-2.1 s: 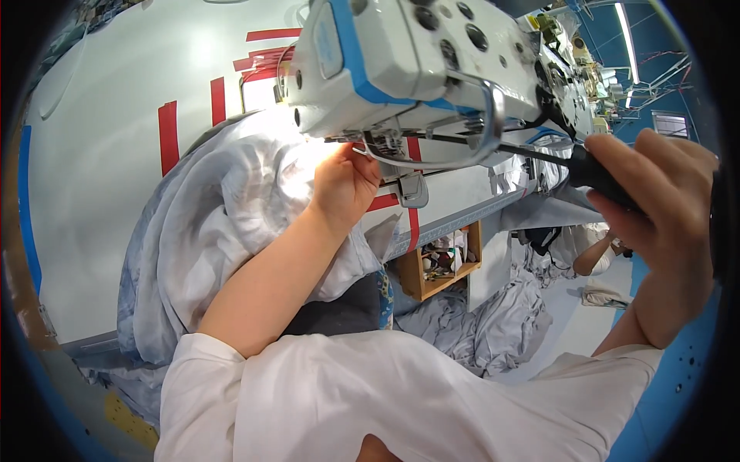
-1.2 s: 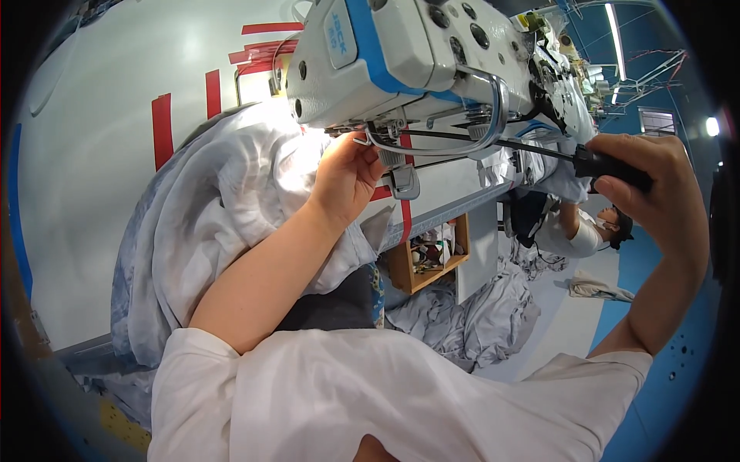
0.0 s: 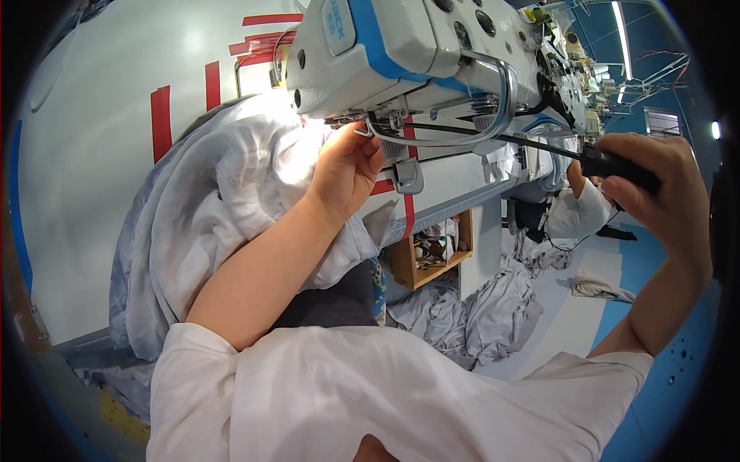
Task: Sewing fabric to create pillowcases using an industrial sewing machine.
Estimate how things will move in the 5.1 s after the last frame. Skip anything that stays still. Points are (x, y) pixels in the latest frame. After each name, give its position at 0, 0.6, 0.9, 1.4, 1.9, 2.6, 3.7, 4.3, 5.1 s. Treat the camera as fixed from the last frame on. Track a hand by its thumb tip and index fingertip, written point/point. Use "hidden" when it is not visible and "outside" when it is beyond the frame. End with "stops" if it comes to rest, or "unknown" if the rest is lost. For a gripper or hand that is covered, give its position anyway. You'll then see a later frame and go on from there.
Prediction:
black-handled screwdriver: (567, 154) (577, 137) (575, 153) (571, 151) (573, 164) (574, 159) (557, 208) (563, 200) (562, 202)
left hand: (356, 122)/(368, 121) (352, 121)/(367, 116) (349, 122)/(366, 117) (348, 119)/(363, 117) (341, 119)/(357, 118) (339, 118)/(356, 118) (342, 118)/(354, 118) (337, 123)/(354, 115) (331, 120)/(348, 114)
right hand: (598, 189)/(608, 149) (620, 177)/(616, 117) (619, 196)/(615, 126) (615, 219)/(629, 144) (634, 210)/(636, 135) (664, 227)/(645, 174) (605, 269)/(619, 234) (601, 244)/(610, 236) (597, 265)/(623, 207)

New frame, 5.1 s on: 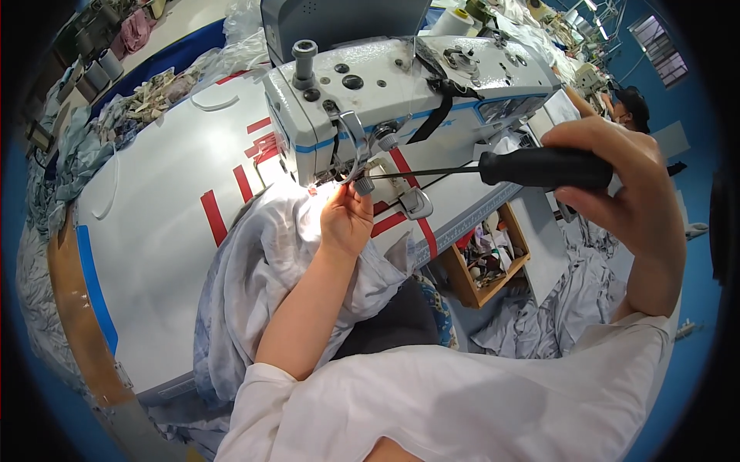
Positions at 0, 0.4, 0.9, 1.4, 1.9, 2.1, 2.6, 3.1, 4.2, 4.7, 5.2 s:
black-handled screwdriver: (483, 169) (506, 253) (204, 233) hidden hidden hidden hidden hidden hidden hidden hidden
metal seam guide attachment: (410, 201) (410, 201) (410, 201) (410, 201) (410, 201) (410, 201) (410, 201) (410, 201) (410, 201) (405, 191) (260, 370)
white fabric strip: (111, 202) (111, 202) (111, 202) (102, 172) hidden hidden hidden hidden hidden hidden hidden
curved white fabric strip: (214, 106) (214, 106) (214, 106) (214, 106) (223, 79) hidden hidden hidden hidden hidden hidden
left hand: (339, 182)/(348, 174) (343, 191)/(354, 188) (95, 200)/(101, 195) (114, 183)/(103, 185) (226, 87)/(199, 70) (230, 94)/(222, 78) (179, 249)/(172, 223) (180, 265)/(182, 252) (152, 390)/(139, 379) (174, 405)/(178, 387) (236, 445)/(207, 442)
right hand: (553, 205)/(552, 138) (573, 297)/(561, 248) (368, 197)/(370, 179) (362, 214)/(357, 197) (353, 205)/(349, 186) (352, 206)/(351, 190) (346, 198)/(356, 192) (343, 189)/(346, 180) (423, 155)/(412, 158) (412, 179)/(426, 178) (302, 369)/(314, 363)

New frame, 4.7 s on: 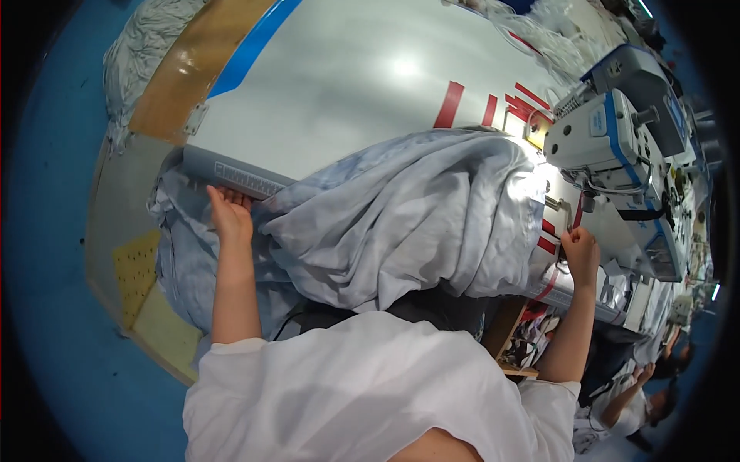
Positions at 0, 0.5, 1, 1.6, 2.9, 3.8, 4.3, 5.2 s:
pale grey-blue pillowcase fabric: (399, 219) (399, 219) (399, 219) (399, 219) (393, 158) (387, 176) (387, 176) (384, 168)
metal seam guide attachment: (563, 237) (366, 243) (251, 261) (238, 210) hidden hidden hidden hidden
left hand: (205, 189)/(222, 180) (236, 275)/(208, 245) (223, 259)/(228, 233) (221, 225)/(210, 206) (426, 214)/(450, 152) (497, 220)/(522, 185) (489, 215)/(511, 180) (462, 288)/(453, 278)
right hand: (568, 235)/(574, 244) (419, 274)/(431, 280) (245, 242)/(258, 262) (237, 215)/(244, 211) (481, 288)/(472, 265) (464, 303)/(452, 306) (467, 301)/(455, 306) (439, 305)/(422, 312)

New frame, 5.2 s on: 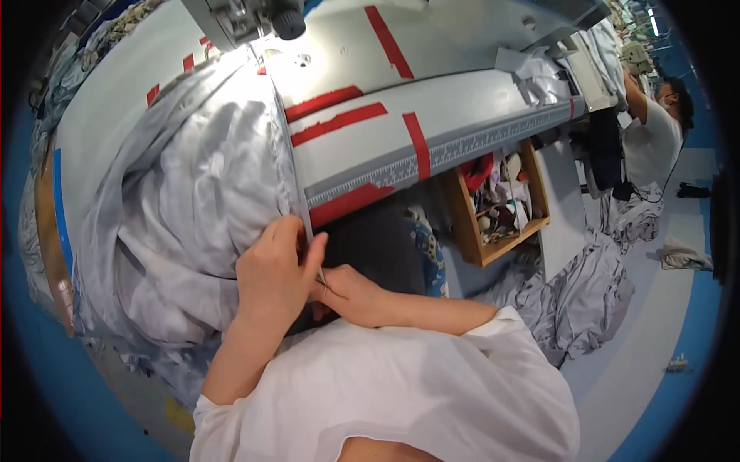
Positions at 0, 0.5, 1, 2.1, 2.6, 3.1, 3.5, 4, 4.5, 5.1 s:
pale grey-blue pillowcase fabric: (191, 202) (182, 204) (186, 201) (210, 204) (198, 202) (199, 195) (200, 179) (198, 169) (193, 164) (183, 164)
left hand: (317, 249)/(296, 249) (306, 252)/(294, 250) (309, 255)/(295, 251) (310, 247)/(309, 231) (336, 256)/(319, 260) (277, 141)/(277, 94) (258, 135)/(265, 97) (249, 127)/(263, 95) (231, 112)/(234, 81) (113, 98)/(111, 93)

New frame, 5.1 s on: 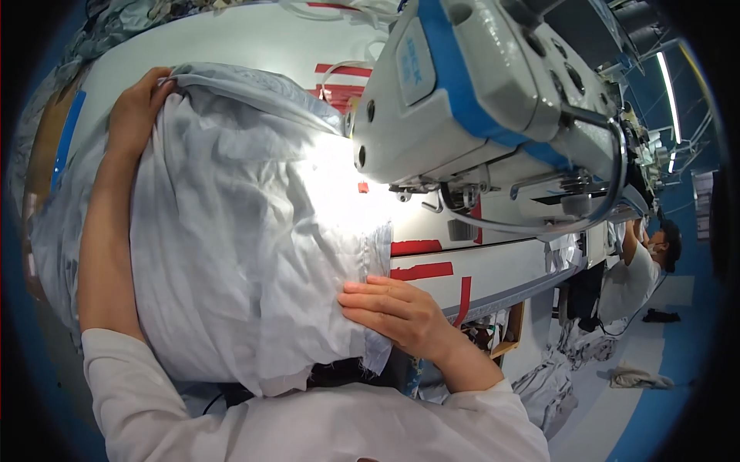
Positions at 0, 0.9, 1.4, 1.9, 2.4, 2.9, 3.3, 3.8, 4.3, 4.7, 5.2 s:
pale grey-blue pillowcase fabric: (231, 225) (249, 250) (243, 254) (239, 256) (251, 268) (238, 242) (228, 226) (234, 255) (256, 255) stops
left hand: (170, 84)/(169, 74) (267, 240)/(281, 182) (327, 262)/(353, 230) (289, 216)/(305, 205) (294, 296)/(291, 231) (316, 273)/(342, 243) (306, 234)/(331, 213) (304, 304)/(330, 229) (335, 283)/(343, 271) (321, 266)/(326, 264) (336, 268)/(343, 263)
right hand: (366, 320)/(351, 312) (360, 332)/(348, 318) (365, 337)/(350, 326) (357, 308)/(345, 295) (367, 321)/(352, 303) (371, 317)/(353, 299) (372, 286)/(353, 266) (374, 285)/(360, 266) (382, 294)/(396, 289) (373, 292)/(386, 287) (376, 299)/(378, 293)

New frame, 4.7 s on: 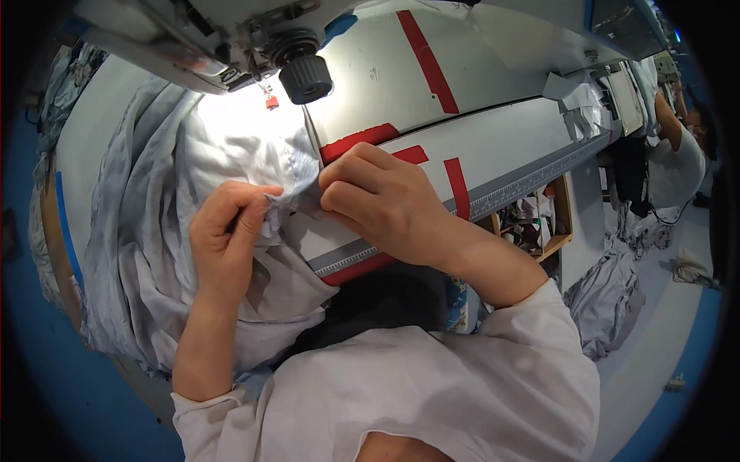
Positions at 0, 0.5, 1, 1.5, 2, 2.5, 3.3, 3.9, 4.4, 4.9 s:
pale grey-blue pillowcase fabric: (191, 219) (184, 220) (177, 211) (178, 199) (186, 195) (164, 197) (165, 192) (165, 189) (162, 202) (168, 200)
left hand: (259, 205)/(268, 201) (262, 200)/(265, 193) (299, 223)/(297, 191) (284, 204)/(291, 164) (197, 235)/(158, 202) (270, 219)/(263, 156) (280, 219)/(294, 179) (264, 184)/(283, 146) (262, 189)/(283, 158) (264, 190)/(284, 155)
right hand: (335, 213)/(336, 202) (343, 221)/(337, 212) (339, 227)/(344, 220) (347, 220)/(346, 213) (342, 200)/(344, 192) (336, 203)/(334, 195) (340, 207)/(334, 196) (340, 176)/(322, 163) (341, 171)/(327, 157) (345, 171)/(324, 157)

